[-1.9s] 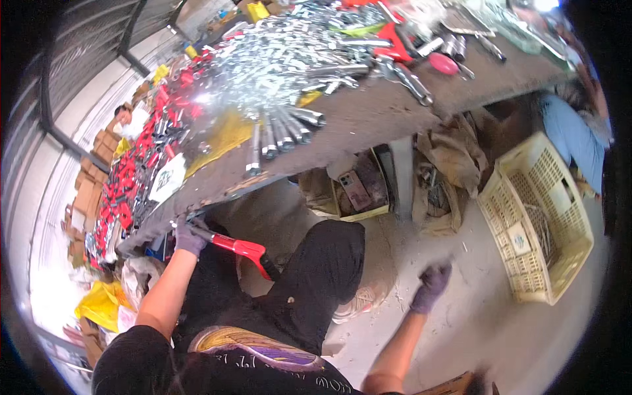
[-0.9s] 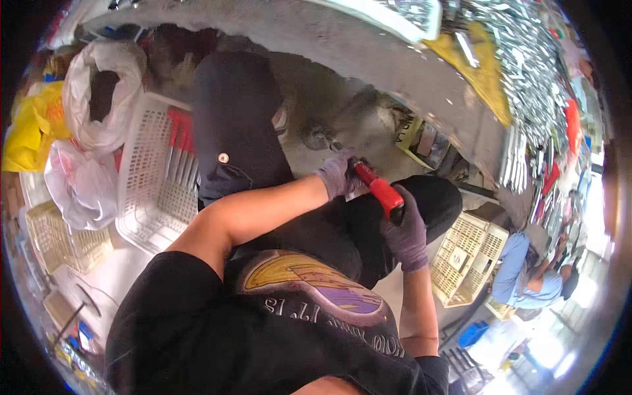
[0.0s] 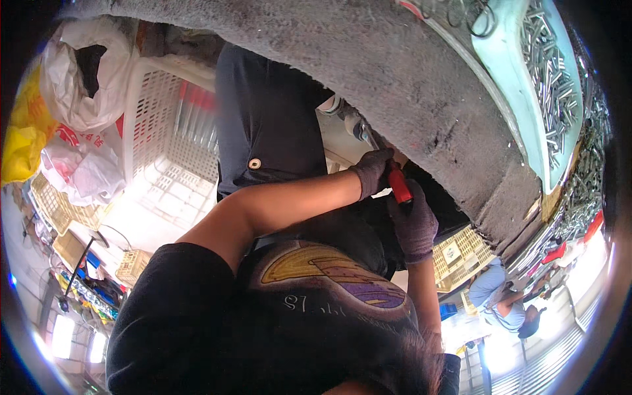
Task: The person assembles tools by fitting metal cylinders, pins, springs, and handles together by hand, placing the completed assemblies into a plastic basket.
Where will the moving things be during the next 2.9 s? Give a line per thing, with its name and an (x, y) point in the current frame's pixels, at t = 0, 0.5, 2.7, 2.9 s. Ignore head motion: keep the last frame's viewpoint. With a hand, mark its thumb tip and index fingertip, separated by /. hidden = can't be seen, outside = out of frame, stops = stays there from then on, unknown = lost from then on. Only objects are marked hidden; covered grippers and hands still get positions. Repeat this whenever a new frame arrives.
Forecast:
assembled red-handled nail gun tool: (391, 167) (388, 168) (405, 206) (414, 206)
left hand: (391, 148)/(395, 152) (393, 148)/(395, 158) (405, 124)/(409, 125) (394, 114)/(398, 115)
right hand: (392, 202)/(410, 181) (385, 202)/(407, 183) (403, 257)/(412, 244) (429, 249)/(421, 243)

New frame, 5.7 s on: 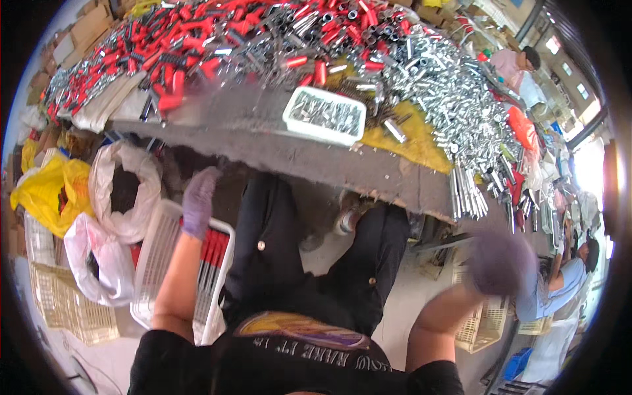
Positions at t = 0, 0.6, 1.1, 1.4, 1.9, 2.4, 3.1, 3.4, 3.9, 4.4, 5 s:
slim steel inner cylinder: hidden (413, 106) (446, 167) (431, 163) (437, 160) (415, 154) (440, 150) (459, 163) (442, 152) (344, 124) (334, 126)
short steel sleeve: (394, 129) (394, 129) (420, 121) (426, 136) (436, 157) hidden hidden hidden (422, 164) (335, 159) (314, 139)
left hand: (227, 174)/(231, 169) (386, 142)/(392, 132) (423, 124)/(421, 119) (434, 145)/(426, 133) (433, 172)/(436, 159) (402, 182)/(411, 168) (410, 188)/(419, 158) (409, 189)/(416, 151) (422, 175)/(425, 140) (336, 136)/(349, 152) (322, 138)/(328, 141)
right hand: (489, 268)/(486, 260) (417, 124)/(421, 113) (443, 178)/(451, 168) (420, 167)/(432, 152) (440, 169)/(450, 152) (423, 126)/(417, 131) (440, 132)/(436, 134) (456, 143)/(452, 145) (425, 135)/(425, 137) (362, 90)/(365, 86) (356, 88)/(354, 95)

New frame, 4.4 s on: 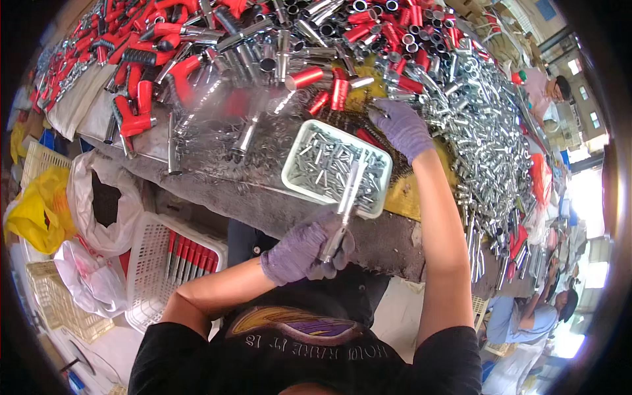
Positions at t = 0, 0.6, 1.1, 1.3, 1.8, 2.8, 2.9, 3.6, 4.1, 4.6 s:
slim steel inner cylinder: (351, 190) (337, 193) (345, 203) (340, 201) (345, 198) hidden hidden hidden hidden hidden
short steel sleeve: (333, 243) (304, 208) (312, 216) (309, 212) (313, 211) hidden hidden hidden hidden hidden
long chrome outer tube: hidden hidden hidden hidden (433, 169) (341, 233) (338, 234) (320, 222) (335, 241) (294, 223)
left hand: (338, 216)/(351, 226) (319, 216)/(326, 206) (323, 225)/(328, 199) (323, 219)/(331, 197) (319, 219)/(318, 210) (331, 252)/(335, 254) (327, 252)/(333, 254) (316, 241)/(321, 232) (333, 260)/(338, 221) (290, 240)/(296, 238)
right hand: (377, 116)/(381, 106) (378, 157)/(371, 157) (353, 67)/(362, 66) (360, 63)/(372, 65) (466, 159)/(460, 134) (355, 173)/(360, 168) (346, 165)/(349, 159) (330, 233)/(333, 224) (352, 224)/(355, 209) (355, 100)/(361, 84)

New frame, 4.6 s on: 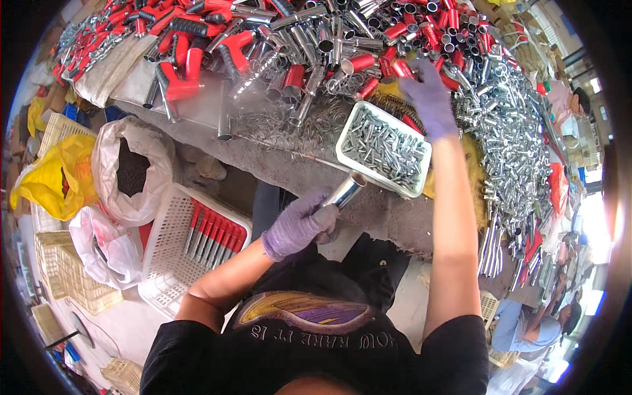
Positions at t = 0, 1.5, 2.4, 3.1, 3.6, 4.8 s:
long chrome outer tube: (342, 195) (368, 190) (389, 211) (375, 195) (378, 206) (377, 219)
red labelled sleeve: (403, 70) (401, 188) (417, 216) (417, 198) (411, 212) (414, 242)
red pistol-grip handle: hidden hidden outside (505, 145) (478, 230) (452, 284)
left hand: (338, 210)/(341, 210) (387, 212)/(396, 171) (389, 224)/(400, 196) (377, 219)/(388, 189) (376, 227)/(391, 192) (393, 237)/(399, 216)
right hand: (400, 87)/(405, 74) (445, 188)/(437, 174) (278, 7)/outside (505, 173)/(517, 94) (474, 248)/(481, 216) (448, 275)/(447, 261)

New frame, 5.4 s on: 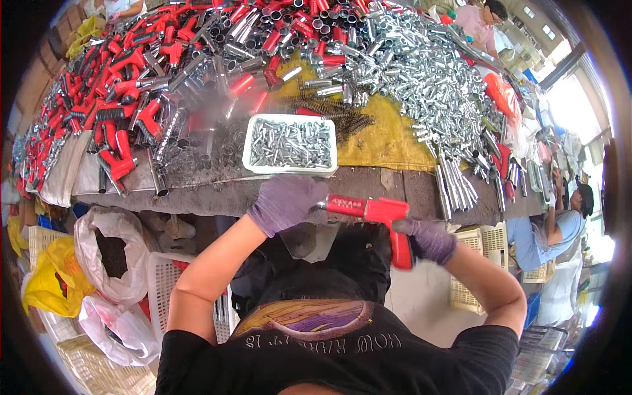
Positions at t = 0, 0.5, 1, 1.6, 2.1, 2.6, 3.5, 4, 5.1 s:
long chrome outer tube: (308, 201) (307, 206) (270, 144) (301, 194) (313, 194) (317, 197) (336, 207) (333, 206) (330, 213)
red labelled sleeve: (346, 205) (339, 212) (321, 183) hidden hidden hidden hidden hidden hidden
red pistol-grip handle: (395, 222) (382, 223) (364, 218) (322, 235) (298, 241) (295, 238) hidden hidden hidden
left hand: (317, 215)/(316, 191) (325, 216)/(324, 195) (256, 156)/(269, 133) (331, 220)/(323, 212) (331, 216)/(322, 213) (331, 214)/(327, 209) (347, 222)/(344, 205) (346, 223)/(344, 205) (339, 229)/(338, 211)
right hand: (395, 225)/(387, 225) (384, 235)/(378, 226) (371, 222)/(367, 199) (410, 122)/(414, 119) (445, 136)/(448, 137) (466, 168)/(465, 162) (367, 167)/(358, 160) (361, 150)/(363, 147) (353, 143)/(356, 137)

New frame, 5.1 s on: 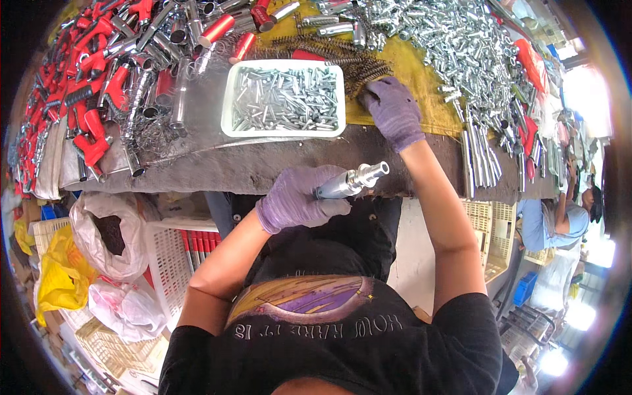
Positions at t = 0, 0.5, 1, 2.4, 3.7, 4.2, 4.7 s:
long chrome outer tube: (335, 187) (336, 187) (334, 188) (314, 204) (338, 184) (342, 192) (327, 198)
stepped steel nozzle: (370, 173) (371, 174) (368, 174) (325, 205) (379, 166) (384, 186) (363, 183)
ribbed steel collar: hidden hidden hidden hidden (350, 180) (363, 188) (343, 189)
left hand: (346, 209)/(345, 183) (348, 212)/(348, 181) (340, 209)/(340, 186) (329, 226)/(331, 196) (350, 207)/(349, 176) (350, 214)/(347, 183) (342, 224)/(343, 189)
right hand: (366, 95)/(370, 88) (373, 112)/(375, 108) (474, 179)/(475, 176) outside (375, 181)/(368, 155) (352, 215)/(371, 191) (334, 215)/(343, 174)

